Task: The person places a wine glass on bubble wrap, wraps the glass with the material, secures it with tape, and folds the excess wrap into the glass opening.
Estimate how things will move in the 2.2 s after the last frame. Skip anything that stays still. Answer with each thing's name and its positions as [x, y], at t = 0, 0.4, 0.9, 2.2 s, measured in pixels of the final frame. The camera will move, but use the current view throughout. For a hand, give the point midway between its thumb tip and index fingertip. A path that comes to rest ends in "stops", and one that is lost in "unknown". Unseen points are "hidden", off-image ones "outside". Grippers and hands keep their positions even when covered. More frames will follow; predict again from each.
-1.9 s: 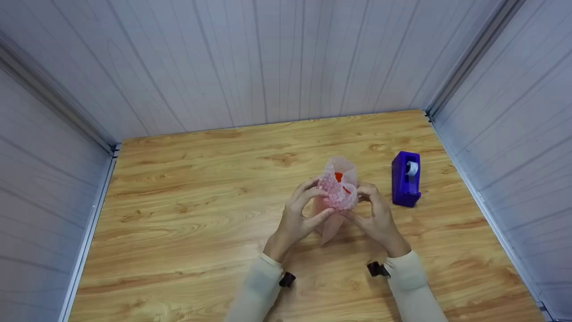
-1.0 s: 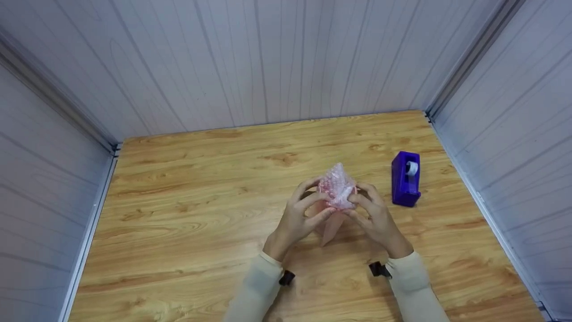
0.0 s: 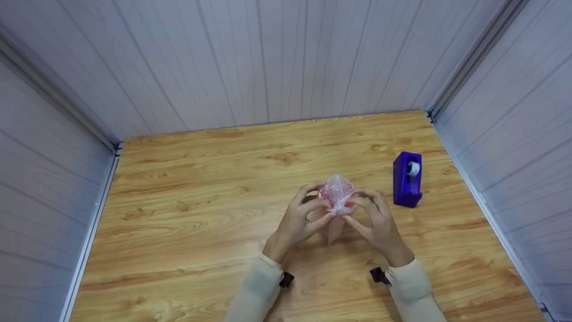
left hand: [329, 209] [329, 209] [330, 209] [335, 194]

